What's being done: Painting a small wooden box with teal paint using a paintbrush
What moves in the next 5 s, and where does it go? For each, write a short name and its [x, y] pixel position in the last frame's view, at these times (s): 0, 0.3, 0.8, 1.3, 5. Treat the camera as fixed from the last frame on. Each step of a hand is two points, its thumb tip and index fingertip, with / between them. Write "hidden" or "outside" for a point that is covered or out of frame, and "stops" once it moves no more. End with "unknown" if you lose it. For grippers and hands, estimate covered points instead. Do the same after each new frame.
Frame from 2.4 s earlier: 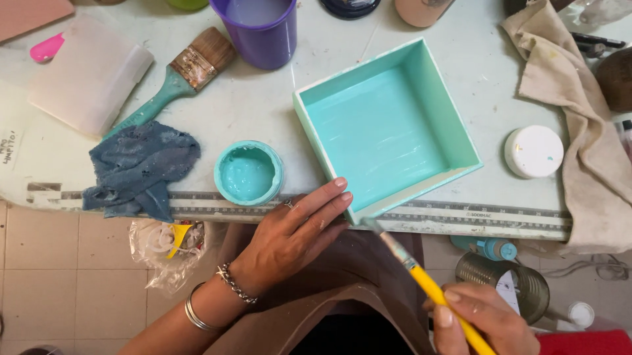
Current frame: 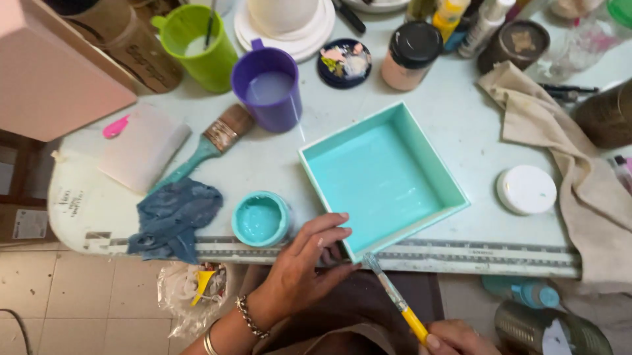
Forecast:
yellow-handled paintbrush: [413, 321] [419, 331] [415, 335] [429, 317] [469, 291]
left hand: [356, 267]/[346, 233] [356, 264]/[347, 231] [356, 263]/[349, 232] [355, 264]/[348, 232] [290, 263]/[219, 203]
right hand: [425, 338]/[439, 354] [430, 347]/outside [426, 347]/outside [435, 335]/[442, 327] [466, 321]/[434, 307]

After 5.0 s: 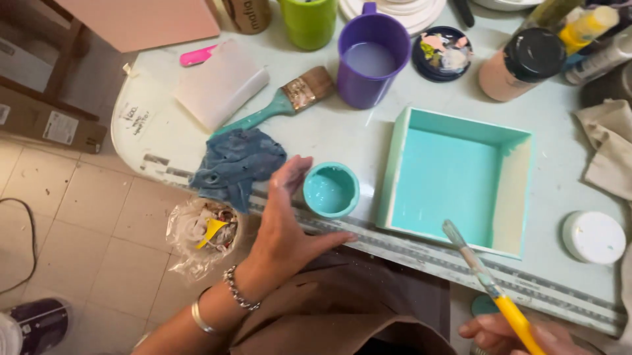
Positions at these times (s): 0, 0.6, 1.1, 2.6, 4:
yellow-handled paintbrush: [512, 314] [393, 254] [386, 252] outside [446, 321]
left hand: [352, 237]/[300, 159] [344, 222]/[313, 176] [342, 216]/[312, 174] [350, 214]/[313, 157] [353, 210]/[318, 157]
right hand: [502, 340]/[469, 318] [384, 252]/[395, 243] [370, 244]/[377, 233] outside [453, 340]/[464, 332]

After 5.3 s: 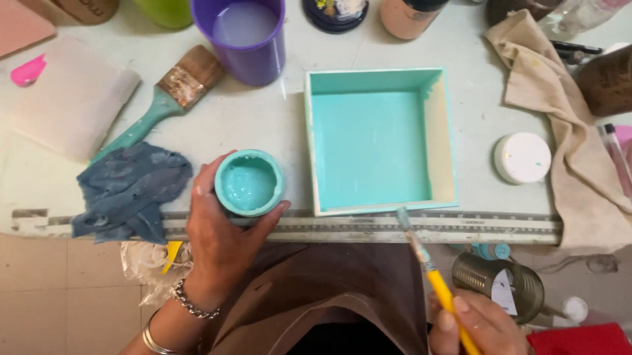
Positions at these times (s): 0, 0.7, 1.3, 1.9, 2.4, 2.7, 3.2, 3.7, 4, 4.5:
yellow-handled paintbrush: [441, 290] [366, 293] [491, 297] [529, 204] [517, 258] [460, 298] [417, 309] [360, 272] [338, 260] [337, 260]
small jar of teal paint: [249, 183] [249, 185] [248, 184] [247, 183] [247, 183] [247, 183] [247, 183] [256, 209] stops
left hand: [282, 204]/[222, 159] [282, 204]/[218, 162] [282, 206]/[217, 159] [321, 254]/[299, 224] [342, 265]/[330, 224] [342, 261]/[334, 225] [298, 254]/[257, 255] [270, 221]/[219, 199] [265, 227]/[227, 205] [264, 222]/[229, 202]
right hand: [444, 311]/[452, 292] [378, 314]/[384, 297] [496, 306]/[511, 304] [520, 223]/[521, 199] [512, 280]/[509, 253] [465, 322]/[462, 306] [437, 330]/[436, 310] [363, 279]/[370, 270] [311, 250]/[322, 239] [313, 252]/[321, 238]

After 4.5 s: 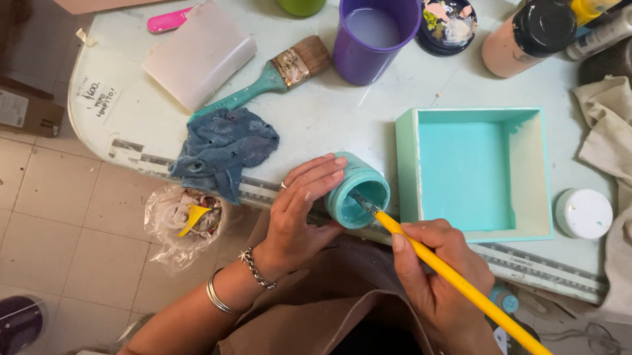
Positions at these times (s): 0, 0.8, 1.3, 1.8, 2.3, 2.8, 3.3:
yellow-handled paintbrush: [425, 253] [417, 247] [450, 263] [460, 266] [454, 265] [527, 321] [470, 331]
small jar of teal paint: [355, 192] [353, 189] [356, 191] [355, 191] [352, 194] [331, 169] [329, 167]
left hand: [355, 204]/[339, 177] [358, 204]/[333, 170] [352, 199]/[343, 180] [351, 195]/[342, 181] [347, 199]/[338, 189] [349, 195]/[311, 147] [352, 195]/[310, 140]
right hand: [402, 241]/[411, 230] [396, 234]/[401, 229] [450, 263]/[463, 261] [467, 271]/[464, 274] [465, 265]/[446, 280] [539, 342]/[541, 325] [476, 352]/[489, 338]

